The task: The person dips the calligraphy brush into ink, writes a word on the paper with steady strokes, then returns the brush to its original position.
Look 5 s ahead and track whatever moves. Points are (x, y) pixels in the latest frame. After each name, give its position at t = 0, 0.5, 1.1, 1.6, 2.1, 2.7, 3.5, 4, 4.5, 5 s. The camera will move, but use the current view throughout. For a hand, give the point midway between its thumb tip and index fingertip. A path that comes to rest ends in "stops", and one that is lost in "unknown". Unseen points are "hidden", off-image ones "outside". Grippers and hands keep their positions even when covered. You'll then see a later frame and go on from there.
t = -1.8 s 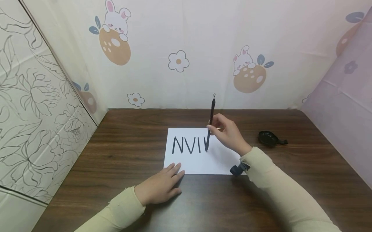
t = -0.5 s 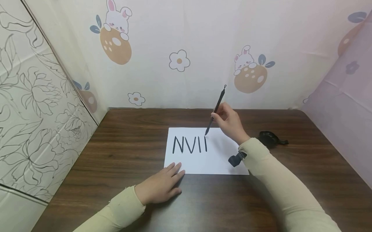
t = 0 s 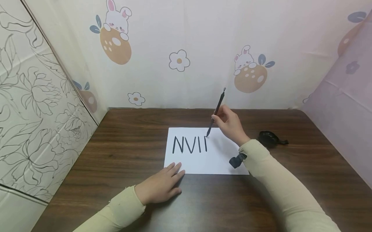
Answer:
black calligraphy brush: (216, 113) (217, 115) (215, 118) (211, 122) (206, 125) (210, 122) (231, 110) (230, 113) (229, 116) (227, 118)
right hand: (220, 116) (220, 118) (219, 121) (215, 124) (210, 128) (214, 124) (235, 112) (233, 115) (232, 118) (231, 119)

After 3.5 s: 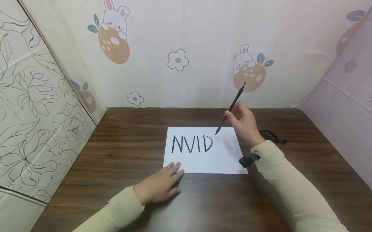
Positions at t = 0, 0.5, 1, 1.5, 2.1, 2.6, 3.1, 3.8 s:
black calligraphy brush: (230, 110) (229, 112) (228, 115) (226, 117) (225, 121) (224, 123) (233, 112) (234, 111)
right hand: (234, 111) (232, 115) (231, 117) (230, 119) (229, 122) (228, 124) (237, 115) (239, 113)

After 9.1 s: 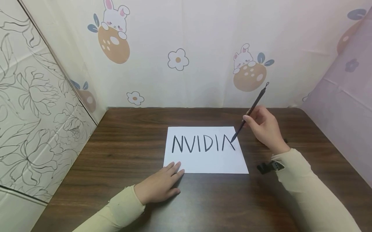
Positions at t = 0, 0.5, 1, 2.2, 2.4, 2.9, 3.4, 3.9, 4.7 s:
black calligraphy brush: (249, 113) (244, 115) (246, 115) (248, 116) (251, 113) (260, 104) (276, 96) (290, 93) (291, 110)
right hand: (252, 117) (248, 116) (249, 117) (254, 117) (256, 115) (263, 108) (278, 98) (294, 93) (295, 104)

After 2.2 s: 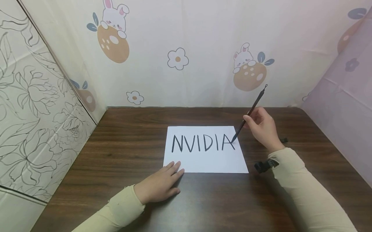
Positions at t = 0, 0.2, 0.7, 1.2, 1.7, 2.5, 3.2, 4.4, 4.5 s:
black calligraphy brush: (248, 115) (251, 113) (260, 104) (276, 95) (290, 93) (291, 109) (287, 123) (281, 127) (281, 128)
right hand: (254, 117) (256, 115) (263, 107) (279, 98) (294, 93) (295, 103) (294, 114) (290, 122) (290, 122)

